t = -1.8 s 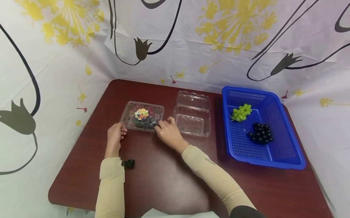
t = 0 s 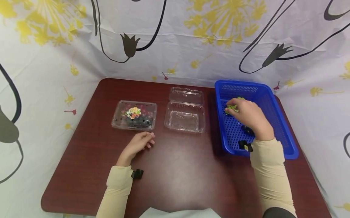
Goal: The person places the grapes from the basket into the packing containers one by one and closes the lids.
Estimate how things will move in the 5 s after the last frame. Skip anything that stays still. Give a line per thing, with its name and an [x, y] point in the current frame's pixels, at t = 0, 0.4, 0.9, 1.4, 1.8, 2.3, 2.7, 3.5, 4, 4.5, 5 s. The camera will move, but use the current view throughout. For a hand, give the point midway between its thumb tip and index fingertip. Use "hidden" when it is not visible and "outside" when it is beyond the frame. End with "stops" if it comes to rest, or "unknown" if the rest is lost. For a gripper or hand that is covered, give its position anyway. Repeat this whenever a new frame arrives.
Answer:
bunch of green grapes: [234, 107] [235, 106] [233, 107] [234, 107] [234, 106] [234, 106] [234, 107] [233, 106] [236, 102] [230, 94] [202, 106]
left hand: [157, 136] [164, 134] [168, 132] [172, 130] stops
right hand: [229, 108] [237, 106] [238, 107] [236, 110] [234, 111] [234, 110] [236, 108] [237, 106] [242, 100] [239, 92] [211, 103]

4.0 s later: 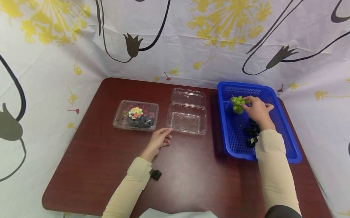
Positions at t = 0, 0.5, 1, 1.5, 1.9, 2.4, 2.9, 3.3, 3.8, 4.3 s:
bunch of green grapes: [238, 104] [233, 96] [204, 107] [197, 119] [193, 122] [187, 124] [182, 124] [181, 123] stops
right hand: [245, 102] [242, 94] [213, 104] [203, 115] [198, 117] [187, 119] [179, 117] stops

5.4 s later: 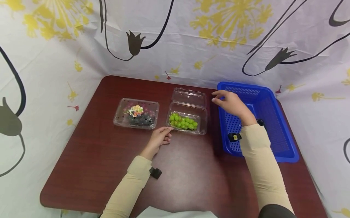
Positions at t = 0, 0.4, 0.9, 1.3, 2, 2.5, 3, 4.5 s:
bunch of black grapes: [260, 123] [260, 123] [260, 123] [255, 127] [254, 128] [253, 129] [251, 130] [254, 126]
right hand: [215, 97] [238, 97] [254, 116] [259, 119] [256, 121] [252, 121] [252, 121] [259, 121]

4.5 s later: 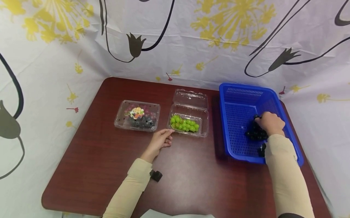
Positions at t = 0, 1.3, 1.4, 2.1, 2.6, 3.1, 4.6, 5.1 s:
bunch of black grapes: [256, 130] [251, 111] [251, 110] [242, 99] [227, 98] [209, 103] [189, 100] [188, 104]
right hand: [262, 123] [266, 105] [267, 103] [259, 91] [241, 93] [225, 96] [203, 98] [200, 104]

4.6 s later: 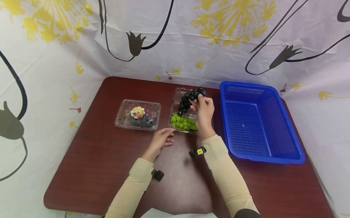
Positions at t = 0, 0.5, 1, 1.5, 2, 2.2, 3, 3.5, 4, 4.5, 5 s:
bunch of black grapes: [190, 99] [189, 103] [190, 108] [190, 110] [192, 112] stops
right hand: [204, 97] [201, 102] [201, 110] [201, 115] [207, 116] [208, 117] [204, 119] [203, 119] [204, 120] [206, 106] [203, 98]

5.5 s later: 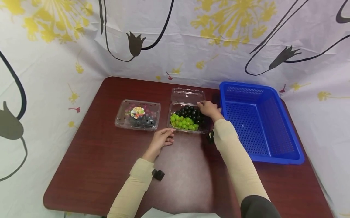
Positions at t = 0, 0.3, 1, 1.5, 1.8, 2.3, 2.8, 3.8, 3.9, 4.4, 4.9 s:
right hand: [202, 102] [206, 102] [210, 100] [210, 99] [213, 95] [217, 90] [218, 97] [210, 121] [210, 122] [212, 125] [209, 129]

